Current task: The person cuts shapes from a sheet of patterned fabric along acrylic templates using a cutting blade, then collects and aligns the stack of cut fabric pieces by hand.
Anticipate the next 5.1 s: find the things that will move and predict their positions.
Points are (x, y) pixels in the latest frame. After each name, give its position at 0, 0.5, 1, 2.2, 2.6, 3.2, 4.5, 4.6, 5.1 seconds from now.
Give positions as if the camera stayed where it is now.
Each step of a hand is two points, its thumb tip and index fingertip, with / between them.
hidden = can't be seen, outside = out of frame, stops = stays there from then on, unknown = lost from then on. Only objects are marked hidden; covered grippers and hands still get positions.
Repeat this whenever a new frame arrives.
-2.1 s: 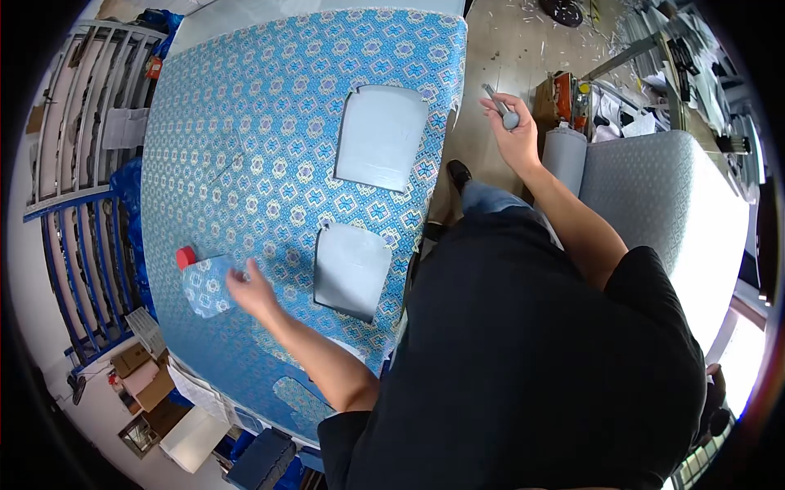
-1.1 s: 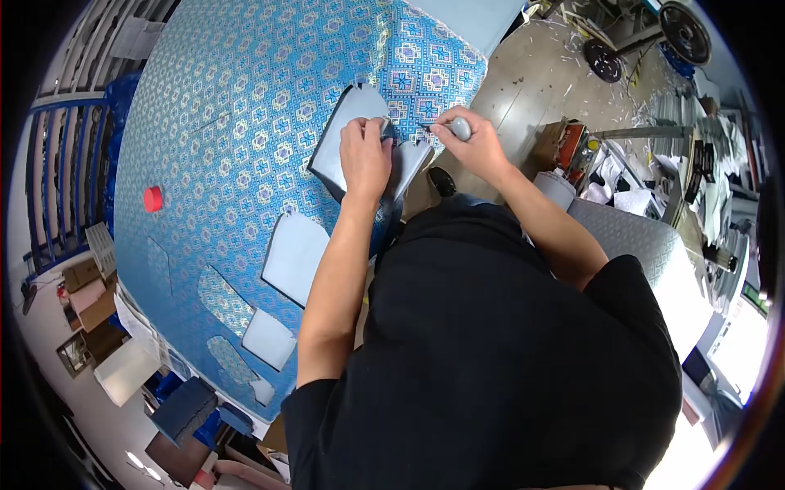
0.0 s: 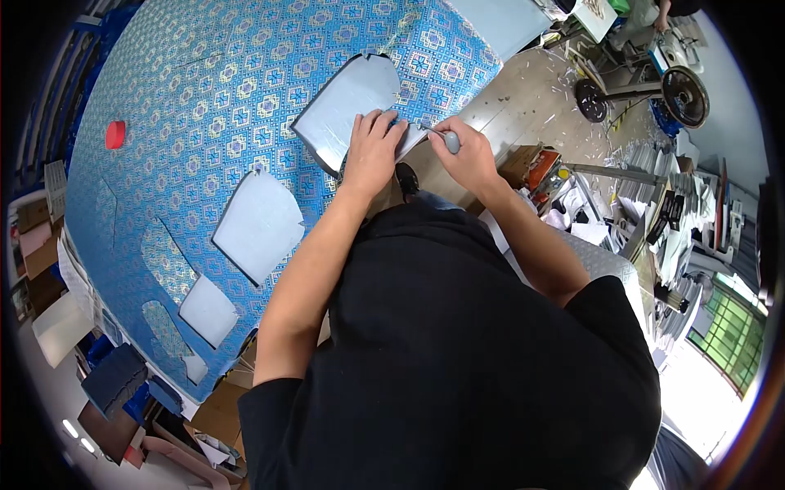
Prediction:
grey-handled cutting blade: (446, 138) (433, 129) (410, 101) (313, 185) (332, 177) (329, 185) (189, 267) (184, 264) (164, 337)
cut piece of blue patterned fabric: (106, 211) (106, 211) (106, 211) (106, 211) (106, 211) (106, 211) (160, 270) (160, 266) (156, 363)
cut piece of blue patterned fabric: (166, 257) (166, 257) (166, 257) (166, 257) (166, 257) (166, 257) (170, 311) (167, 330) (174, 370)
left hand: (393, 140)/(404, 122) (392, 143)/(404, 121) (390, 139)/(402, 122) (323, 337)/(314, 333) (314, 386)/(308, 382) (259, 395)/(254, 392) (178, 345)/(158, 341) (172, 359)/(152, 356) (173, 373)/(171, 379)
right hand: (433, 136)/(438, 130) (419, 129)/(429, 125) (396, 102)/(404, 96) (310, 196)/(294, 188) (322, 184)/(308, 171) (318, 185)/(310, 173) (195, 274)/(182, 266) (191, 269)/(181, 262) (170, 347)/(162, 333)

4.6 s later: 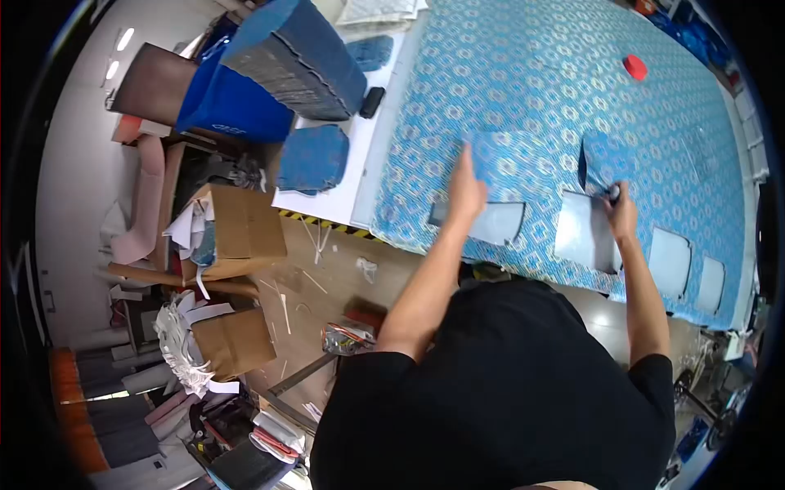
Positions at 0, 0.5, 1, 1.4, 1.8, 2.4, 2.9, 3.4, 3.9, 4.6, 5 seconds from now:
grey-handled cutting blade: (613, 192) (520, 168) (531, 167) (541, 165) (532, 197) (553, 204) (567, 132) (561, 51) (538, 76) (520, 195) (531, 162)
cut piece of blue patterned fabric: (606, 163) (490, 161) (469, 173) (478, 181) (469, 204) (487, 213) (481, 202) (403, 284) (467, 226) hidden hidden
cut piece of blue patterned fabric: (505, 165) (430, 181) hidden hidden hidden hidden hidden hidden hidden hidden hidden
cut piece of blue patterned fabric: hidden hidden hidden hidden hidden (583, 63) (583, 63) (543, 45) (498, 70) (475, 222) (486, 218)
left hand: (477, 180)/(464, 143) (407, 174)/(385, 170) (434, 166)/(408, 166) (440, 187)/(427, 176) (447, 199)/(441, 190) (462, 206)/(461, 193) (448, 193)/(441, 184) (369, 297)/(357, 292) (431, 206)/(426, 204) (421, 179)/(429, 198) (449, 207)/(445, 194)
right hand: (606, 199)/(614, 188) (506, 178)/(521, 163) (496, 174)/(519, 149) (511, 172)/(535, 159) (508, 213)/(524, 194) (532, 221)/(544, 202) (548, 138)/(558, 128) (541, 62)/(551, 55) (526, 85)/(528, 77) (525, 210)/(524, 207) (520, 175)/(520, 169)

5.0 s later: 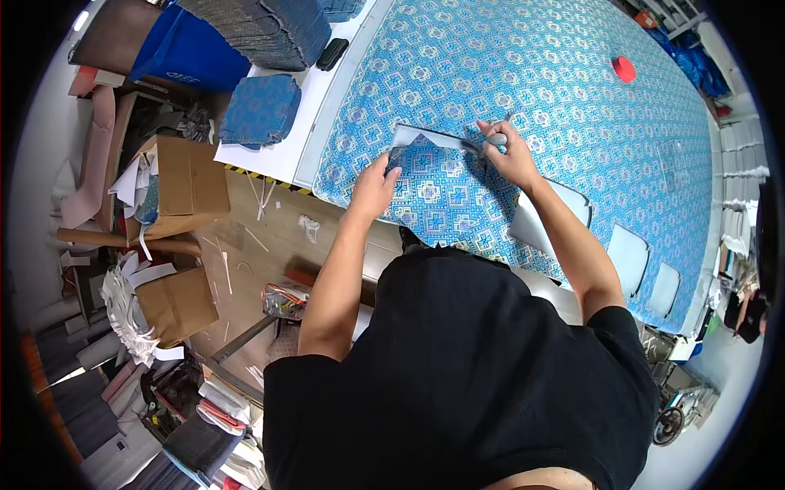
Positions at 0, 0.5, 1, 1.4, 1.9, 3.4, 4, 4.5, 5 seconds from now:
grey-handled cutting blade: (498, 137) (519, 152) (503, 154) (507, 159) (506, 163) (579, 191) (584, 169) stops
cut piece of blue patterned fabric: hidden (441, 164) (433, 167) (440, 171) (440, 162) (265, 107) hidden hidden hidden
short stack of cut fabric pieces: (260, 111) (260, 111) (260, 111) (260, 111) (260, 111) (262, 115) (259, 108) (335, 127) (458, 126)
left hand: (402, 173)/(398, 158) (395, 173)/(381, 152) (408, 169)/(394, 154) (411, 171)/(402, 159) (408, 164)/(399, 154) (234, 117)/(244, 127) (246, 112)/(249, 115) (306, 138)/(314, 127) (384, 115)/(398, 106)
right hand: (484, 149)/(484, 143) (489, 163)/(504, 145) (484, 167)/(492, 148) (490, 170)/(498, 150) (490, 171)/(496, 157) (578, 199)/(579, 184) (577, 184)/(586, 167) (420, 159)/(405, 150) (500, 145)/(510, 118)

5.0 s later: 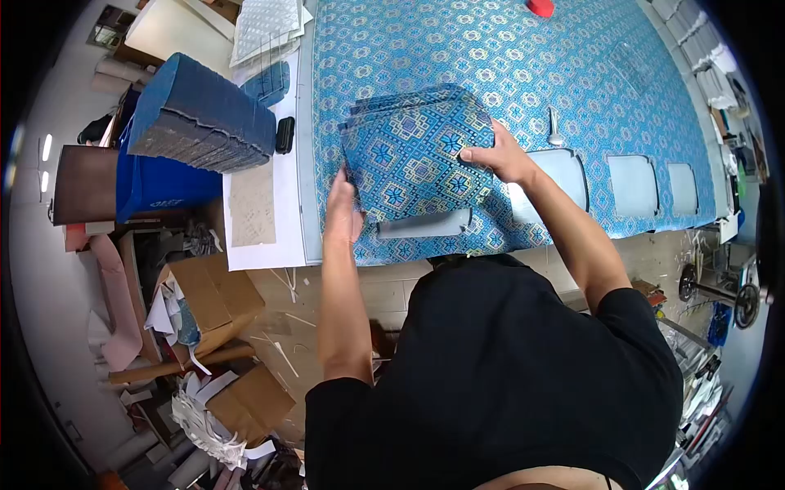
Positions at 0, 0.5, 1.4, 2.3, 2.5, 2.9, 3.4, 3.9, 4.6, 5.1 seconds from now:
short stack of cut fabric pieces: (417, 153) (431, 113) (414, 91) (416, 86) (413, 79) (412, 87) (416, 88) stops
left hand: (348, 178)/(358, 160) (413, 139)/(388, 111) (403, 110)/(351, 82) (372, 77)/(354, 65) (373, 72)/(353, 67) (367, 83)/(358, 75) (402, 116)/(367, 75) (410, 115)/(384, 79) (405, 116)/(393, 101) (402, 117)/(356, 79)
right hand: (460, 153)/(459, 120) (464, 128)/(467, 86) (447, 114)/(457, 61) (447, 101)/(455, 53) (441, 98)/(455, 52) (442, 104)/(447, 54) (445, 94)/(449, 63) (449, 107)/(453, 70) (443, 103)/(450, 75) (450, 107)/(457, 52)

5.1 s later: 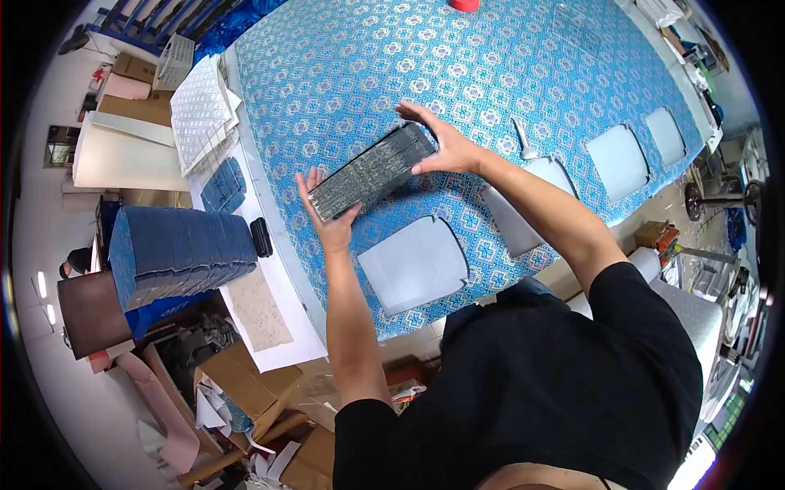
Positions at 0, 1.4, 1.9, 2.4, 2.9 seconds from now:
short stack of cut fabric pieces: (372, 171) (372, 173) (369, 164) (393, 280) (308, 328)
left hand: (366, 201)/(305, 171) (365, 197)/(325, 176) (363, 190)/(334, 176) (357, 280)/(344, 271) (279, 336)/(283, 325)
right hand: (410, 177)/(396, 106) (413, 126)/(397, 125) (404, 164)/(393, 115) (405, 248)/(405, 193) (302, 310)/(317, 285)

